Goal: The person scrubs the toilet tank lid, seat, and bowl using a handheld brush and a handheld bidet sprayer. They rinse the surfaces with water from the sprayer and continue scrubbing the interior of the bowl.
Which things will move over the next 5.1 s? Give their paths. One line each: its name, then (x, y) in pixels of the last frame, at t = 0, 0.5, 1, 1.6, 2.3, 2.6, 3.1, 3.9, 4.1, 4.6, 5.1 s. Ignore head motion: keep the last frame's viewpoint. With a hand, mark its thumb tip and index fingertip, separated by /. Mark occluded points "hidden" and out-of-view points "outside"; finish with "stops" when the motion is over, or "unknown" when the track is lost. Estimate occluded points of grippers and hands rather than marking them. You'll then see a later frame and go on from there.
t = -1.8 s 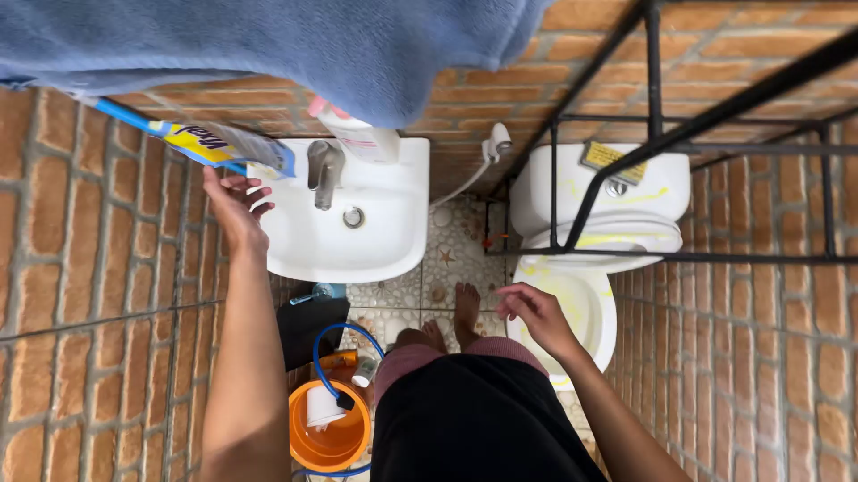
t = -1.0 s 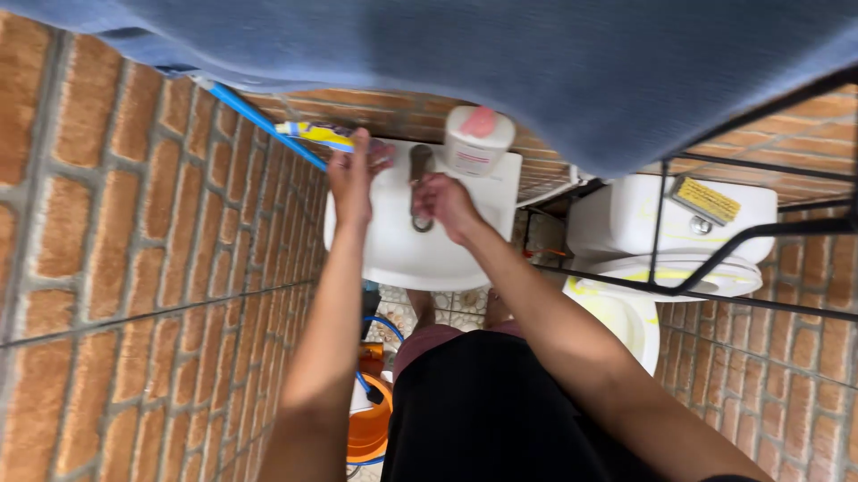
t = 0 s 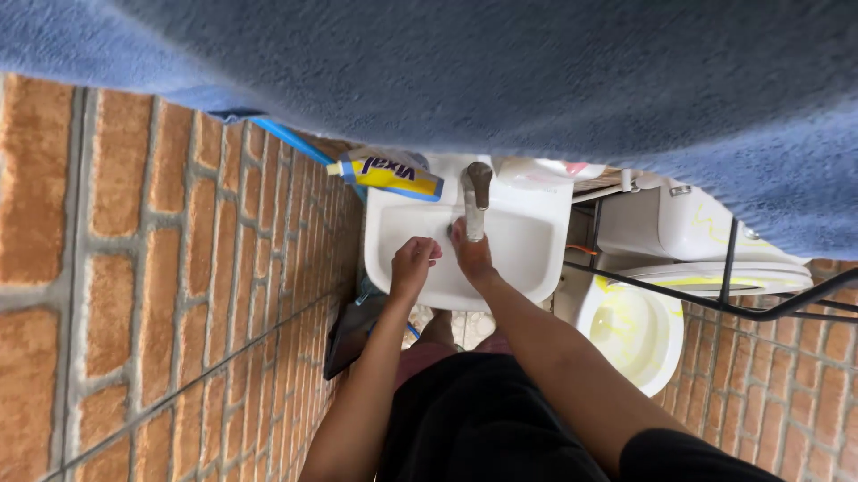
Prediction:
white handheld bidet sprayer: (643, 181) (643, 181) (643, 181) (643, 181) (643, 181) (643, 181) (652, 187) (665, 196) (660, 263) (625, 240) (636, 242)
gray scrub brush with yellow bristles: (771, 207) (771, 207) (771, 207) (771, 207) (771, 207) (771, 207) (771, 207) (771, 207) (771, 207) (771, 207) (792, 204)
left hand: (433, 241)/(436, 250) (426, 240)/(429, 243) (488, 218)/(497, 229) (438, 220)/(455, 223) (442, 217)/(437, 222) (482, 199)/(454, 213) (458, 247)/(456, 268) (634, 272)/(638, 254) (676, 276)/(714, 232) (645, 248)/(638, 242) (651, 258)/(641, 252)
right hand: (452, 235)/(455, 234) (449, 224)/(453, 221) (557, 246)/(553, 241) (481, 228)/(479, 224) (461, 235)/(456, 230) (457, 237)/(454, 239) (613, 287)/(608, 276) (681, 198)/(658, 206) (678, 264)/(650, 274) (851, 257)/(857, 246) (779, 229)/(810, 200)

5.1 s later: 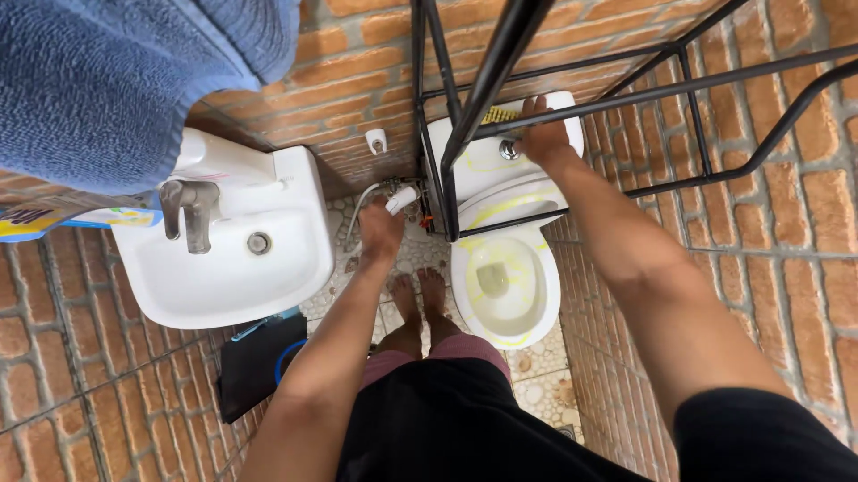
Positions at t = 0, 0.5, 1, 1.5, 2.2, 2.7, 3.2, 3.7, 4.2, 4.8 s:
white handheld bidet sprayer: (401, 199) (408, 193) (416, 191) (414, 200) (402, 205) (408, 206) (411, 204) (397, 184) (439, 176) (449, 173)
gray scrub brush with yellow bristles: (504, 118) (535, 142) (487, 147) (485, 156) (464, 126) (426, 156) (427, 140) (548, 126) (477, 160) (490, 160)
left hand: (399, 211)/(393, 209) (412, 201)/(411, 199) (413, 202)/(407, 197) (416, 206)/(411, 203) (411, 207)/(403, 209) (413, 207)/(408, 208) (414, 204)/(410, 204) (405, 186)/(398, 181) (415, 191)/(418, 191) (446, 187)/(439, 191)
right hand: (517, 144)/(528, 108) (538, 132)/(554, 97) (485, 167)/(475, 147) (492, 170)/(471, 150) (468, 135)/(467, 119) (424, 174)/(412, 151) (423, 158)/(418, 134) (550, 147)/(542, 118) (481, 180)/(466, 156) (491, 177)/(478, 155)

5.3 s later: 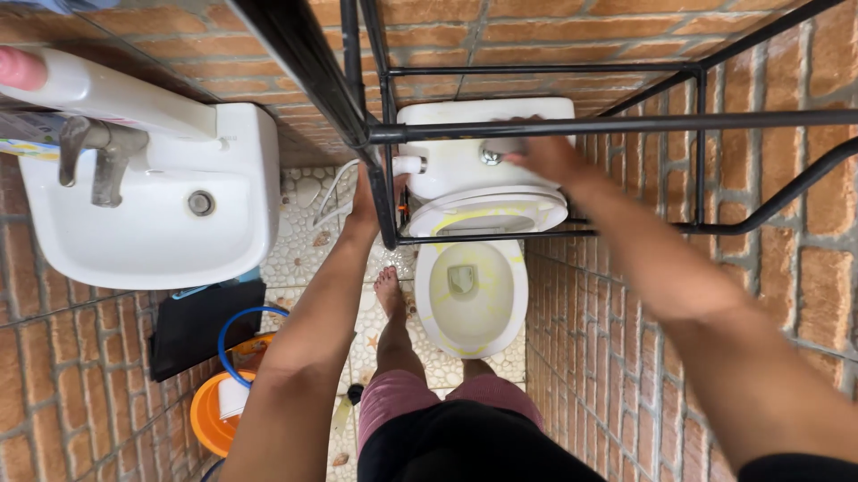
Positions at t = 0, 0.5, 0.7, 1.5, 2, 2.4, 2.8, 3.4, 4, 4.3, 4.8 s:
white handheld bidet sprayer: (406, 165) (295, 98) (290, 111) (337, 121) (328, 103) stops
gray scrub brush with yellow bristles: (504, 145) (540, 137) (540, 145) (520, 135) (520, 133) (414, 153) (444, 138) (513, 136) (547, 146) (523, 142) (485, 147)
left hand: (398, 165)/(393, 160) (320, 82)/(310, 82) (324, 103)/(311, 101) (344, 126)/(329, 105) (323, 152)/(326, 150) (524, 251)/(490, 212) (531, 250)/(461, 195) (517, 205)/(453, 186) (482, 211)/(453, 187) (480, 211)/(453, 186) (479, 215)/(458, 191)
right hand: (501, 166)/(509, 125) (543, 165)/(543, 124) (540, 169)/(551, 130) (532, 160)/(519, 127) (529, 159)/(522, 124) (438, 172)/(415, 147) (450, 155)/(444, 120) (512, 155)/(509, 118) (560, 169)/(546, 141) (527, 167)/(518, 139) (497, 169)/(484, 141)

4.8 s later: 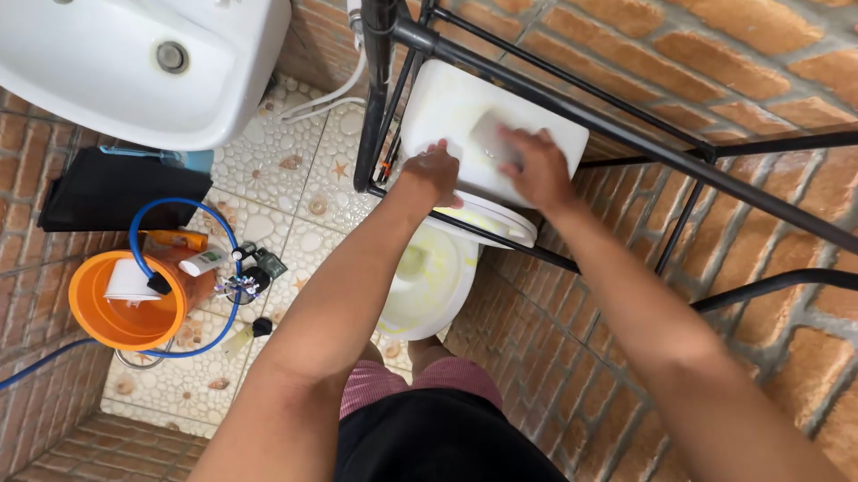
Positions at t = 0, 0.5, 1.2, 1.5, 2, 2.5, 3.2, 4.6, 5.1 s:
gray scrub brush with yellow bristles: (496, 139) (562, 144) (511, 133) (556, 128) (591, 149) (590, 161) (485, 158) (446, 116) (443, 78)
left hand: (460, 203)/(451, 172) (458, 208)/(451, 174) (461, 207)/(449, 174) (453, 207)/(444, 172) (456, 210)/(442, 172) (456, 207)/(449, 173) (461, 205)/(451, 171) (488, 188)/(450, 179) (483, 190)/(451, 178)
right hand: (498, 166)/(498, 133) (560, 165)/(569, 132) (508, 147)/(515, 121) (547, 157)/(559, 125) (579, 168)/(605, 160) (581, 166)/(590, 178) (488, 187)/(485, 156) (464, 140)/(450, 111) (452, 106)/(444, 67)

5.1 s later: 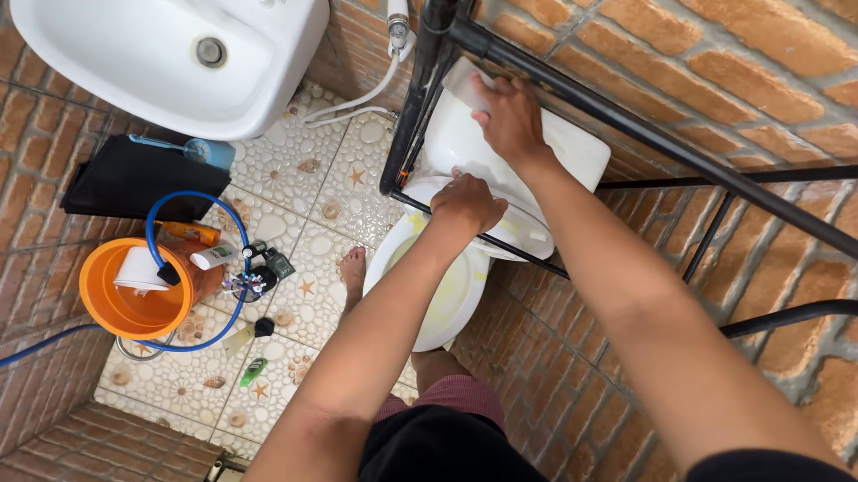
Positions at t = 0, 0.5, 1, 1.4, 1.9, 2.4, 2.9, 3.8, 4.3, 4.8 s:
gray scrub brush with yellow bristles: (469, 87) (557, 149) (546, 162) (549, 203) (441, 179) (417, 113) (450, 127) (591, 171) (588, 211) (586, 205)
white toilet seat and lid: (503, 225) (506, 223) (499, 238) (503, 233) (500, 241) (498, 242) (498, 239) (500, 238) stops
left hand: (503, 198)/(470, 186) (501, 198)/(476, 192) (518, 203)/(474, 198) (514, 272)/(477, 228) (501, 246)/(476, 222) (493, 248)/(483, 230) (478, 242)/(481, 231) (486, 238)/(478, 220) (505, 248)/(480, 230) (501, 250)/(476, 228)
right hand: (476, 114)/(471, 76) (549, 174)/(558, 140) (542, 187)/(541, 155) (559, 224)/(548, 197) (463, 200)/(455, 184) (430, 134)/(418, 103) (452, 151)/(437, 124) (571, 196)/(607, 169) (587, 197)/(598, 214) (559, 227)/(615, 195)

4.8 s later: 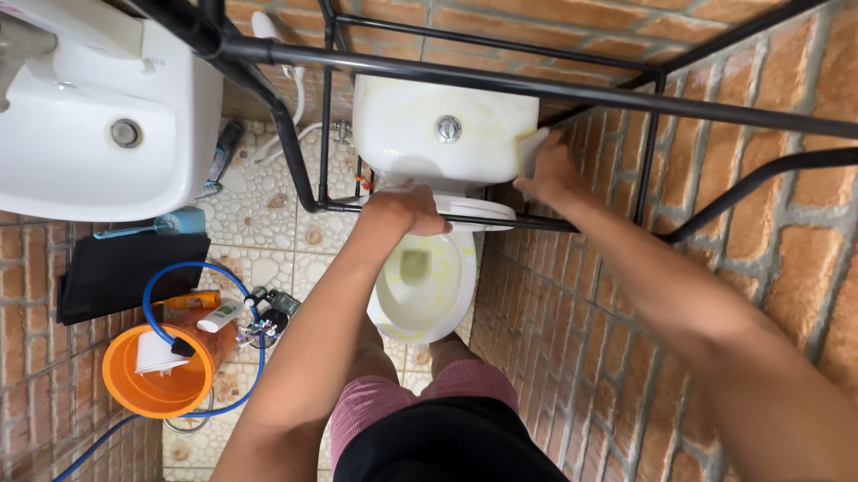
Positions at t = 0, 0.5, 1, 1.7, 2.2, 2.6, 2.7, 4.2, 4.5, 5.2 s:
gray scrub brush with yellow bristles: (531, 153) (497, 172) (473, 121) (510, 107) (384, 80) (435, 88) (450, 89) (514, 110) (431, 123) (464, 116)
white toilet seat and lid: (453, 213) (452, 216) (452, 212) (448, 210) (441, 214) (451, 207) (451, 207) (436, 212) (441, 207) (444, 205)
left hand: (449, 228)/(424, 212) (446, 226)/(427, 212) (443, 219)/(429, 206) (432, 219)/(426, 216) (415, 186)/(419, 196) (441, 215)/(432, 214) (440, 217)/(431, 213) (437, 223)/(415, 204) (441, 224)/(410, 206) (452, 224)/(414, 204)
right hand: (512, 183)/(556, 134) (520, 188)/(505, 153) (480, 147)/(475, 115) (510, 122)/(517, 98) (398, 100)/(381, 73) (452, 117)/(436, 82) (464, 117)/(451, 84) (516, 139)/(512, 99) (442, 141)/(430, 115) (475, 134)/(461, 111)

